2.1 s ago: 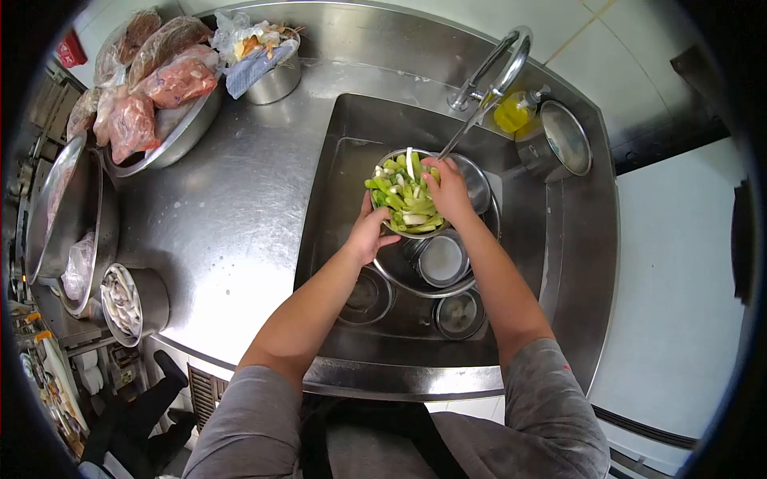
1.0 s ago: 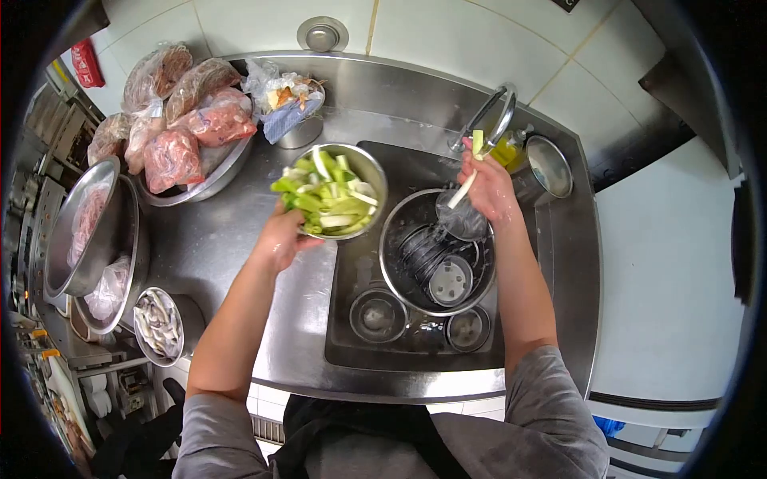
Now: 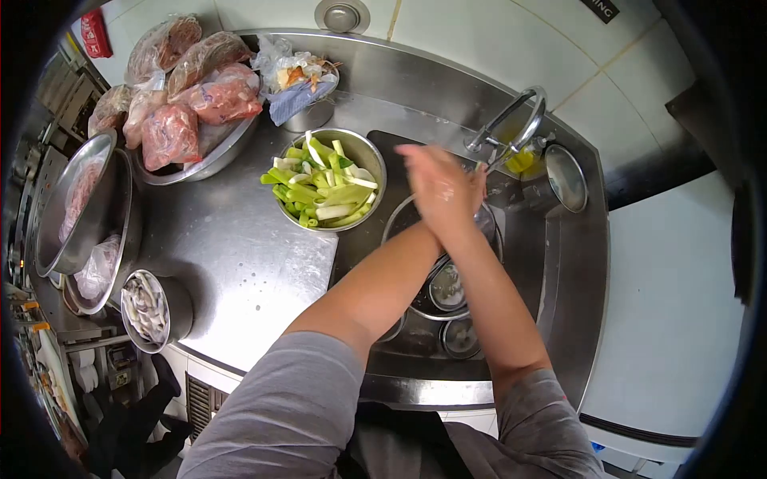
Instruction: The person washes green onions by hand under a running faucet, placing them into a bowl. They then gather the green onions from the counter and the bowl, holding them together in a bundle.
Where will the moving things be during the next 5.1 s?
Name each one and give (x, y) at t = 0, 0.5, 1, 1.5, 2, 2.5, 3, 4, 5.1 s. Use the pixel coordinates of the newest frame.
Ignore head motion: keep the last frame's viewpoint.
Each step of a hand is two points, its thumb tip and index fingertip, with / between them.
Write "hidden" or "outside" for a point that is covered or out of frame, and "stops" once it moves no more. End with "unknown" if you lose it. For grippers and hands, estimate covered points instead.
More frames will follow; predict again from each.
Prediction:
bunch of green onion stalks: hidden hidden (466, 171) (470, 183) (460, 182) (483, 172) (412, 208) (448, 217) (460, 231)
left hand: (485, 170)/(483, 186) (427, 199)/(428, 200) (480, 169)/(481, 169) (485, 155)/(490, 162) (466, 177)/(472, 182) (496, 160)/(503, 166) (426, 217)/(423, 213) (466, 205)/(467, 214) (471, 248)/(457, 247)
right hand: (412, 161)/(406, 146) (396, 110)/(393, 100) (485, 165)/(478, 163) (493, 173)/(483, 172) (489, 153)/(477, 149) (497, 153)/(485, 148) (331, 211)/(330, 201) (490, 153)/(477, 158) (330, 178)/(332, 169)

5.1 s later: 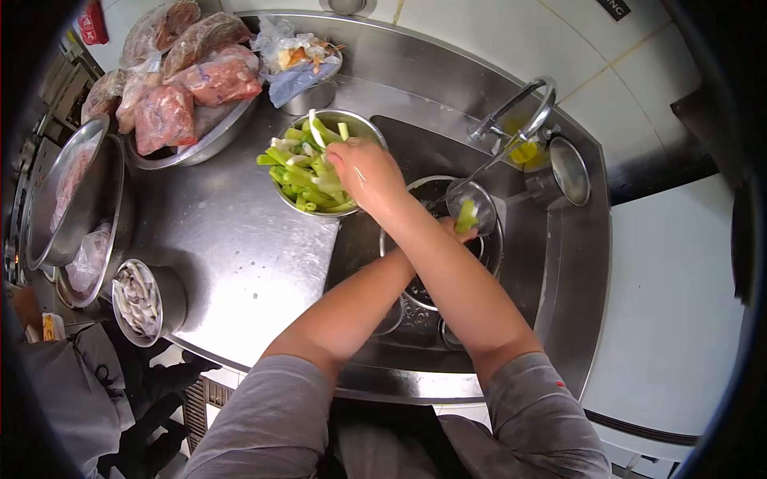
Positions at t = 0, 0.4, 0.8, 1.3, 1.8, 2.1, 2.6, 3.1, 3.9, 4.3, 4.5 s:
bunch of green onion stalks: (464, 220) (391, 216) (399, 218) (461, 196) (483, 191) (431, 206) (391, 202) (393, 218) (455, 187) (460, 188) (462, 201)
left hand: (475, 238)/(460, 236) (405, 220)/(402, 209) (419, 205)/(423, 214) (477, 177)/(480, 189) (496, 168)/(501, 173) (449, 194)/(449, 202) (409, 207)/(406, 207) (415, 217)/(412, 208) (473, 182)/(471, 180) (477, 187)/(475, 184) (475, 212)/(473, 206)
right hand: (332, 162)/(335, 151) (327, 155)/(324, 134) (497, 111)/(489, 98) (504, 135)/(495, 133) (485, 139)/(489, 118) (362, 164)/(350, 143) (280, 181)/(283, 167) (492, 128)/(481, 124) (476, 150)/(474, 145) (496, 134)/(471, 138) (509, 133)/(496, 128)

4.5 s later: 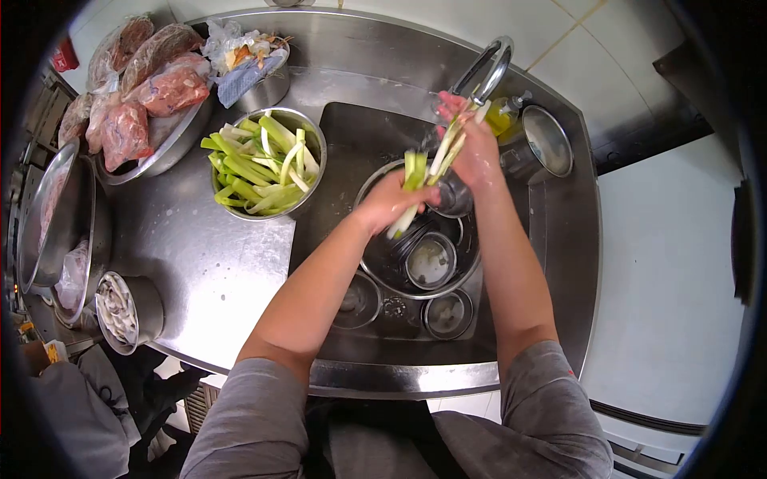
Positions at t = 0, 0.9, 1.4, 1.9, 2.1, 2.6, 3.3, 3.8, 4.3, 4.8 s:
bunch of green onion stalks: (419, 180) (401, 181) (390, 154) (402, 178) (433, 169) (451, 155) (199, 315) (175, 330) stops
left hand: (435, 190)/(435, 185) (422, 162)/(421, 162) (416, 141)/(414, 142) (418, 156)/(419, 161) (439, 126)/(444, 144) (450, 177)/(436, 153) (201, 335)/(191, 311) (185, 342)/(156, 318) (189, 322)/(160, 287) (207, 194)/(194, 165)
right hand: (465, 100)/(451, 97) (441, 118)/(429, 121) (449, 114)/(438, 117) (429, 117)/(429, 116) (446, 129)/(438, 117) (457, 177)/(433, 163) (279, 277)/(272, 260) (221, 186)/(239, 158) (239, 198)/(250, 161) (212, 164)/(222, 147)

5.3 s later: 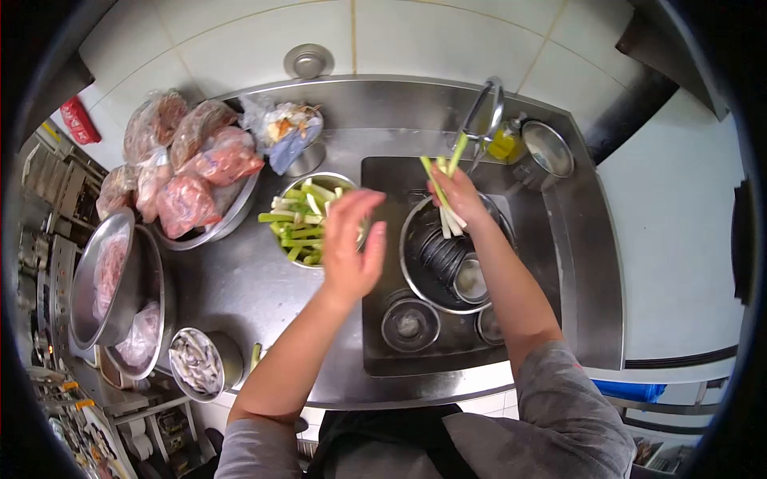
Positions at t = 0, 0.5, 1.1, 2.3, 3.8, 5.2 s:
bunch of green onion stalks: (446, 192) (469, 176) (466, 197) (466, 185) (261, 372) (261, 376)
left hand: (379, 221)/(379, 195) (473, 160)/(474, 155) (473, 185)/(477, 194) (485, 176)/(485, 177) (273, 382)/(245, 365) (464, 182)/(458, 176)
right hand: (433, 165)/(432, 169) (481, 156)/(471, 148) (474, 148)/(463, 140) (475, 152)/(463, 142) (292, 265)/(289, 219) (482, 137)/(459, 158)

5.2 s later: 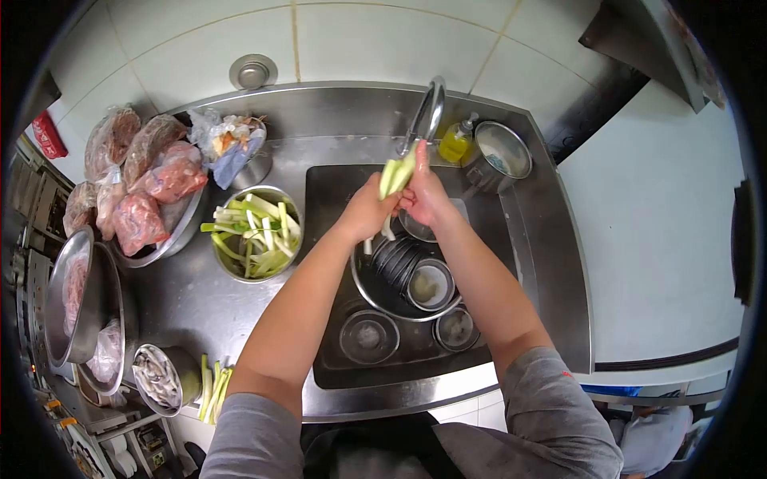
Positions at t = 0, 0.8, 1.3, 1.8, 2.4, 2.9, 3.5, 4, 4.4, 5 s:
bunch of green onion stalks: (389, 194) (400, 203) (404, 190) (403, 174) (404, 194) (411, 191) (389, 191) (425, 180) (326, 320) (211, 389)
left hand: (402, 190)/(397, 184) (395, 181)/(401, 192) (391, 206)/(397, 215) (393, 176)/(403, 192) (377, 217)/(384, 197) (416, 210)/(414, 203) (401, 205)/(399, 204) (380, 251)/(380, 250) (320, 367)/(287, 328) (211, 415)/(188, 382)
right hand: (421, 141)/(397, 165) (398, 168)/(395, 174) (404, 156)/(400, 151) (390, 165)/(391, 153) (396, 171)/(390, 164) (398, 171)/(417, 143) (420, 182)/(413, 175) (436, 149)/(420, 155) (305, 315)/(306, 306) (205, 382)/(202, 376)

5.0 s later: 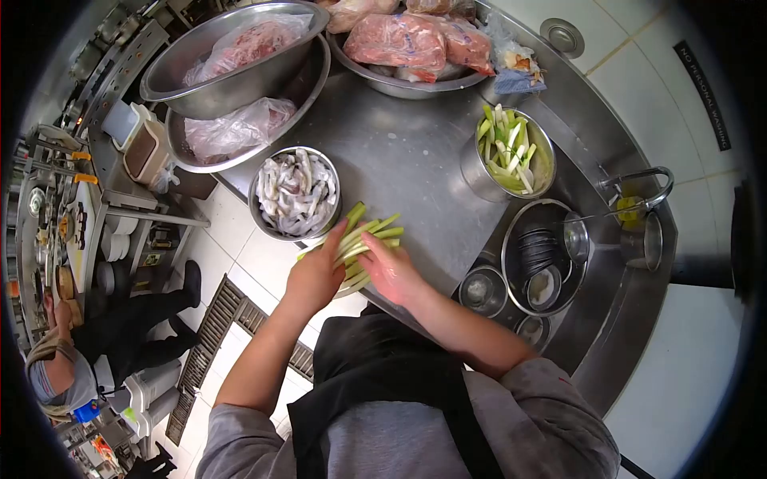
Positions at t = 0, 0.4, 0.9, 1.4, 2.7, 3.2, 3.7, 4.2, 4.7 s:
bunch of green onion stalks: hidden hidden (490, 120) (500, 133) (606, 229) stops
left hand: (339, 268)/(342, 219) (332, 265)/(334, 223) (357, 269)/(353, 223) (491, 141)/(489, 108) (624, 219)/(621, 214) (623, 207)/(622, 193) (627, 218)/(624, 215) (616, 210)/(614, 211) (624, 215)/(620, 211)
right hand: (368, 232)/(359, 223) (497, 186)/(500, 167) (492, 122)/(498, 105) (504, 127)/(509, 112) (615, 244)/(616, 233) (616, 220)/(609, 213) (611, 226)/(612, 219) stops

